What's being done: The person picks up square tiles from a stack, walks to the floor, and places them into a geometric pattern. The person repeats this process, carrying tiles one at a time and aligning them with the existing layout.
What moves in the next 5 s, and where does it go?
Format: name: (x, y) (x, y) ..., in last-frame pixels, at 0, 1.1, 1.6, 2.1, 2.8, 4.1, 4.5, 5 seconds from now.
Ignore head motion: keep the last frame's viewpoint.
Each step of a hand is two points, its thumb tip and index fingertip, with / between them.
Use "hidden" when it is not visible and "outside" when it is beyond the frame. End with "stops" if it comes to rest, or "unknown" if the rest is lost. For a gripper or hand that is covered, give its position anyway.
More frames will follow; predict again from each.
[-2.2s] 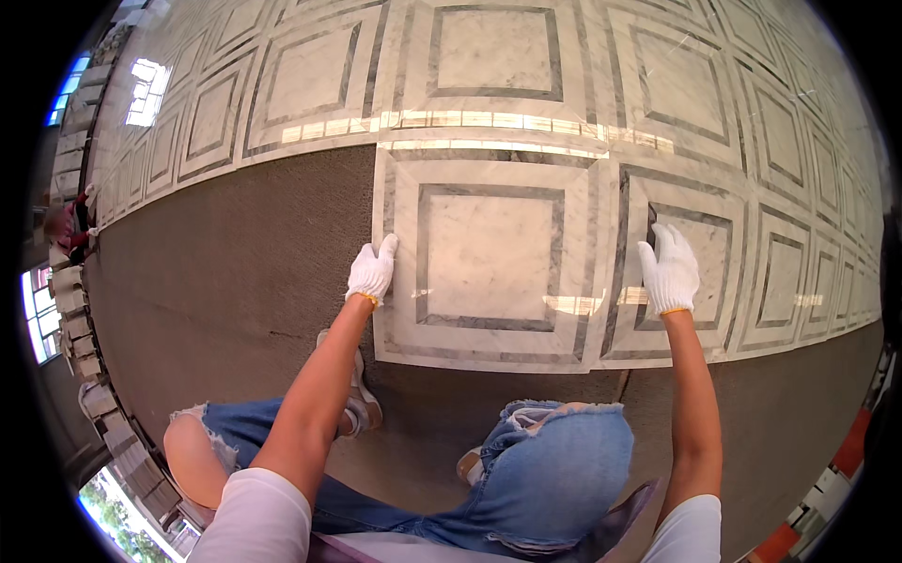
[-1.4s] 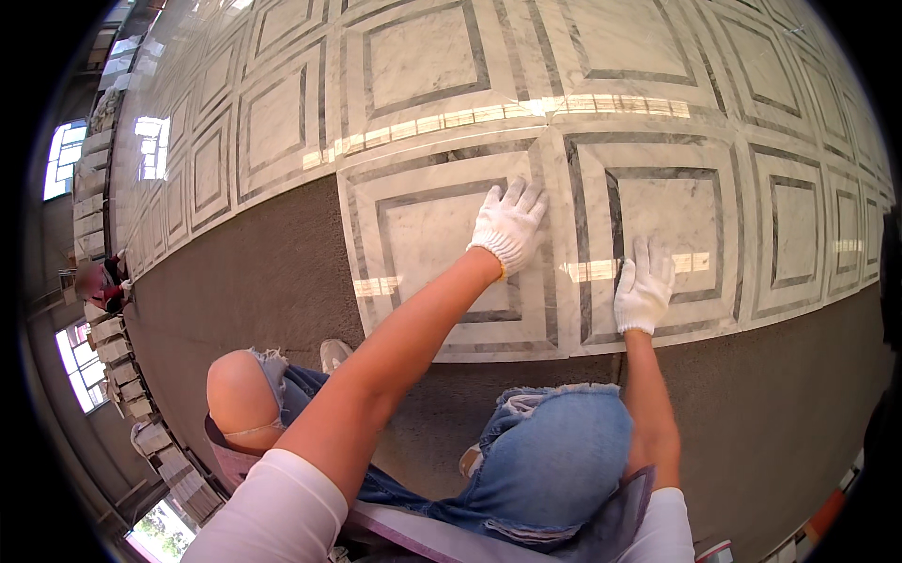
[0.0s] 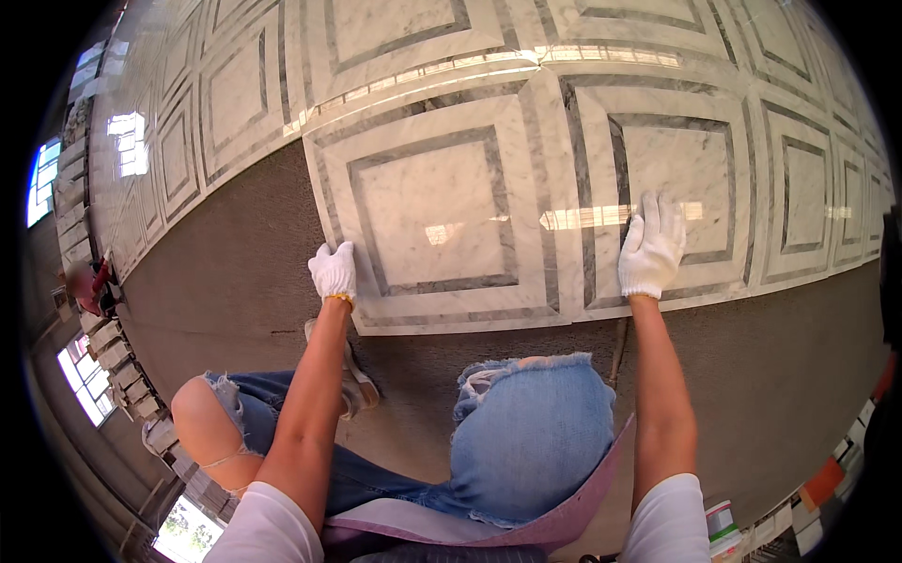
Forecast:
square marble tile with grey frame pattern: (430, 214) (442, 217) (421, 210) (418, 217) (443, 226) (464, 228) (463, 233) (477, 239)
left hand: (347, 243)/(335, 245) (331, 184)/(315, 184) (503, 298)/(503, 254) (519, 325)/(538, 302) (362, 254)/(330, 244) (351, 252)/(315, 255) (352, 245)/(312, 251) (347, 242)/(305, 245)
right hand: (643, 219)/(652, 197) (642, 224)/(650, 199) (645, 218)/(652, 196) (653, 220)/(661, 198) (642, 236)/(650, 213) (581, 245)/(593, 216) (527, 254)/(535, 220) (523, 250)/(535, 221)

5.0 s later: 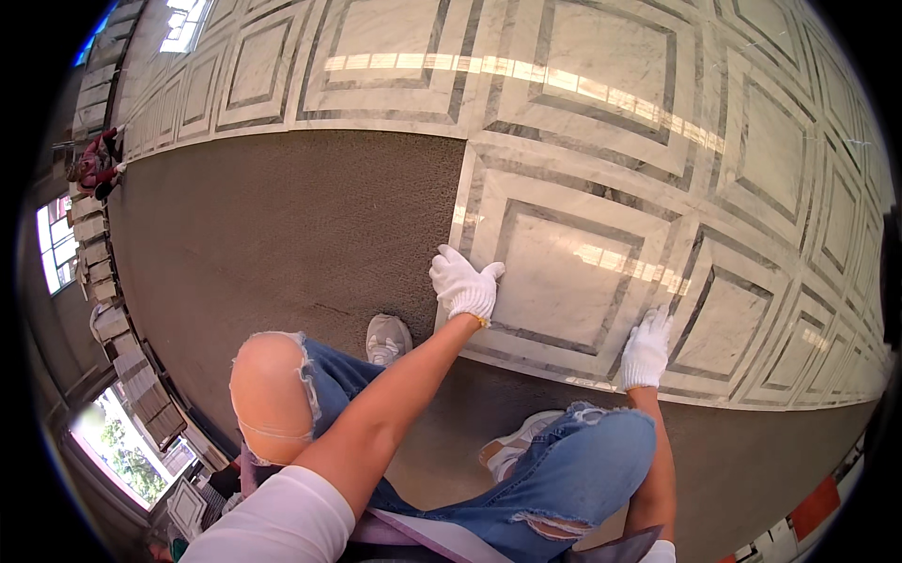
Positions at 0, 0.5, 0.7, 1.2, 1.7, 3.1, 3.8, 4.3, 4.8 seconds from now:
left hand: (496, 268)/(442, 251) (397, 310)/(382, 275) (277, 399)/(278, 374) outside outside outside unknown
right hand: (637, 330)/(653, 312) (590, 340)/(599, 320) (397, 465)/(414, 435) unknown

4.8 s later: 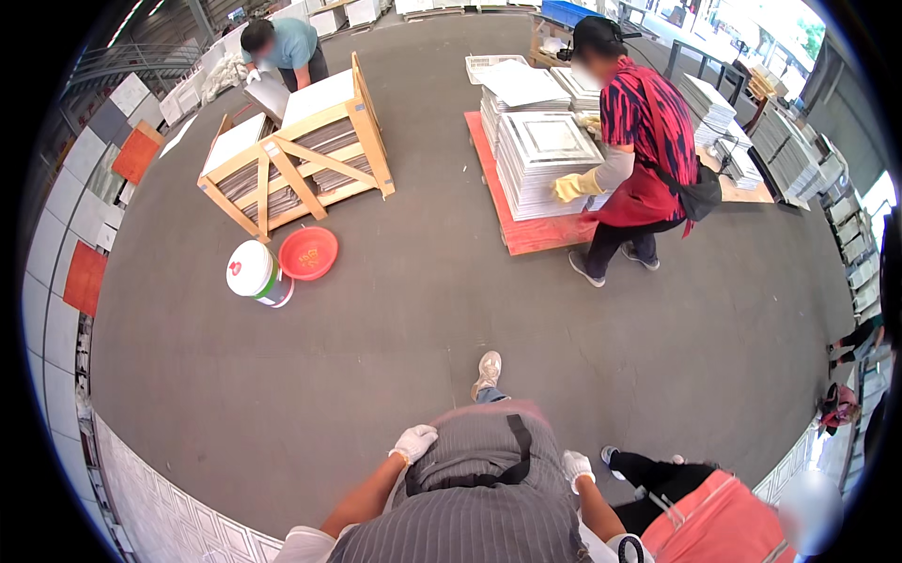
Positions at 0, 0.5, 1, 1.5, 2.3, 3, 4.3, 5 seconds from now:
square marble tile with grey frame pattern: (609, 122) (609, 122) (609, 122) (609, 122) (609, 122) (609, 122) (609, 122) (638, 132)
left hand: (433, 434)/(432, 431) (367, 399)/(368, 398) (376, 353)/(376, 355) (372, 262)/(374, 264) (494, 287)/(492, 288) (568, 301)/(564, 303) (697, 219)/(689, 223) (699, 127)/(683, 124)
right hand: (565, 452)/(562, 454) (545, 351)/(544, 351) (542, 396)/(540, 400) (507, 369)/(506, 373) (588, 384)/(584, 388) (589, 469)/(588, 470) (776, 213)/(773, 220) (754, 125)/(751, 126)

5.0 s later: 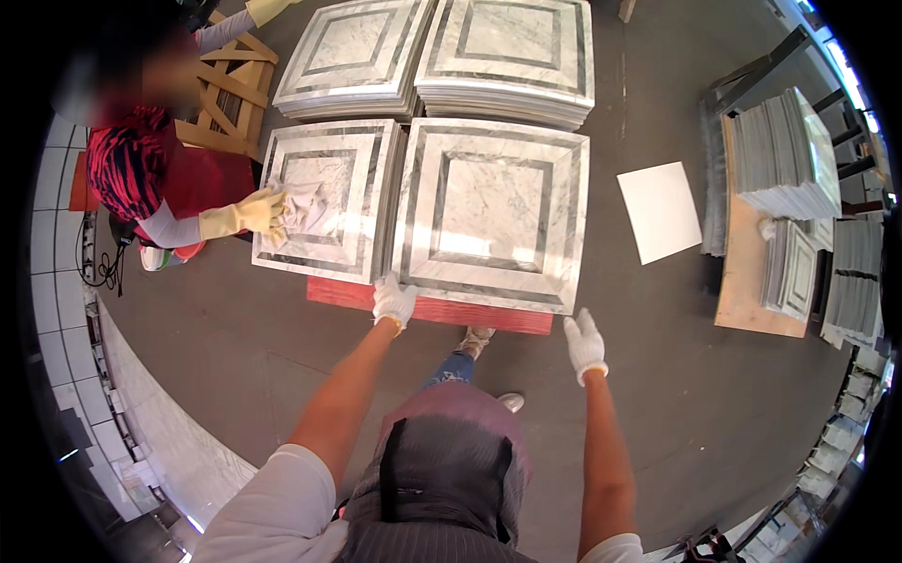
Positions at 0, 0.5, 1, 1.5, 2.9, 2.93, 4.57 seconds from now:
square marble tile with grey frame pattern: (493, 211) (497, 223) (503, 231) (497, 225) (502, 165) (499, 164) (447, 196)
thin white square separator sheet: hidden hidden hidden hidden (539, 182) (537, 180) outside
left hand: (411, 291)/(394, 276) (416, 296)/(392, 288) (412, 293)/(397, 297) (406, 267)/(411, 270) (497, 182)/(498, 114) (498, 182)/(498, 111) (440, 198)/(422, 181)
right hand: (569, 322)/(586, 312) (568, 305)/(586, 298) (579, 301)/(585, 306) (599, 282)/(595, 278) (673, 143)/(642, 159) (673, 143)/(640, 159) (735, 57)/(718, 50)

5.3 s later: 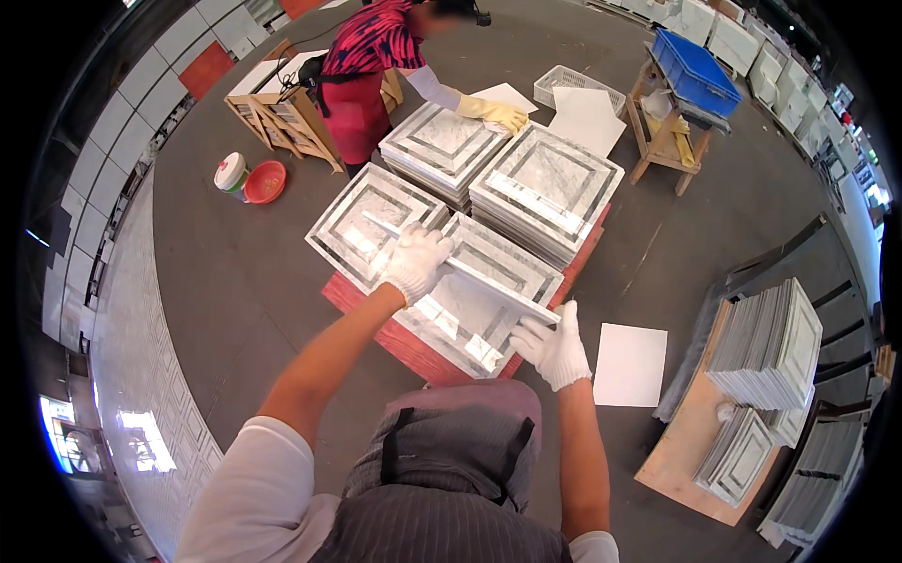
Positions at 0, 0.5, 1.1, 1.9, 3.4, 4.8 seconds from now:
square marble tile with grey frame pattern: (472, 274) (481, 280) (465, 293) (447, 343) (819, 392) (278, 389)
left hand: (448, 267)/(448, 248) (422, 233)/(417, 207) (404, 249)/(414, 258) (390, 283)/(403, 282) (853, 318)/(848, 346) (368, 540)/(393, 552)
right hand: (575, 300)/(541, 309) (569, 310)/(555, 307) (567, 332)/(540, 321) (505, 411)/(500, 410) (774, 390)/(742, 387) (279, 216)/(288, 231)

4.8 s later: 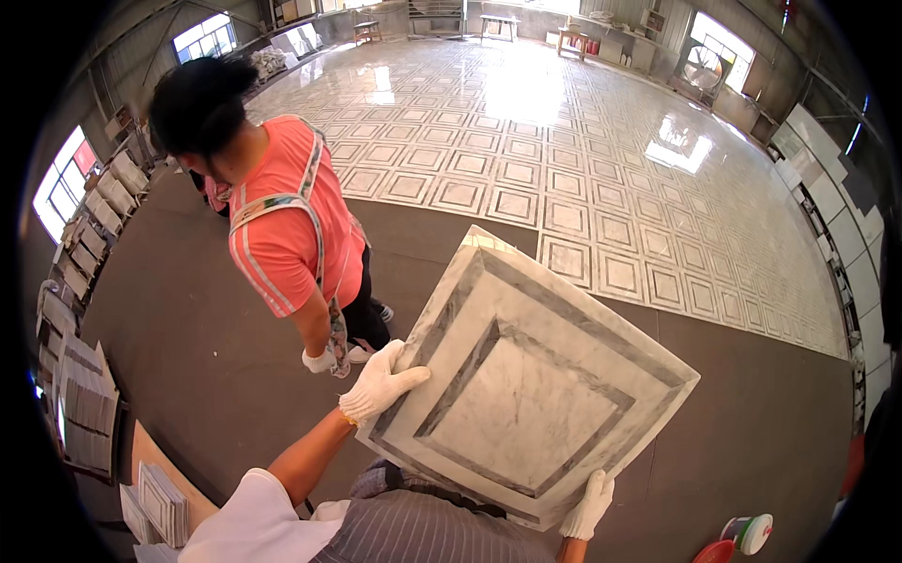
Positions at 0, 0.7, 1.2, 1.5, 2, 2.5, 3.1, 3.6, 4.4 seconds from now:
square marble tile with grey frame pattern: (524, 401) (534, 220) (526, 167) (543, 175) (530, 188) (515, 195) (508, 229) (510, 239) (510, 242)
left hand: (425, 374)/(411, 363) (451, 199)/(446, 199) (466, 156)/(462, 162) (490, 161)/(483, 170) (484, 174)/(477, 183) (476, 184)/(472, 191) (478, 218)/(474, 224) (482, 229)/(478, 234) (482, 232)/(478, 237)
right hand: (601, 471)/(597, 462) (623, 269)/(618, 274) (595, 189)/(594, 199) (602, 190)/(601, 201) (585, 193)/(587, 210) (560, 200)/(561, 214) (542, 234)/(543, 245) (541, 247)/(540, 255) (541, 248)/(542, 258)

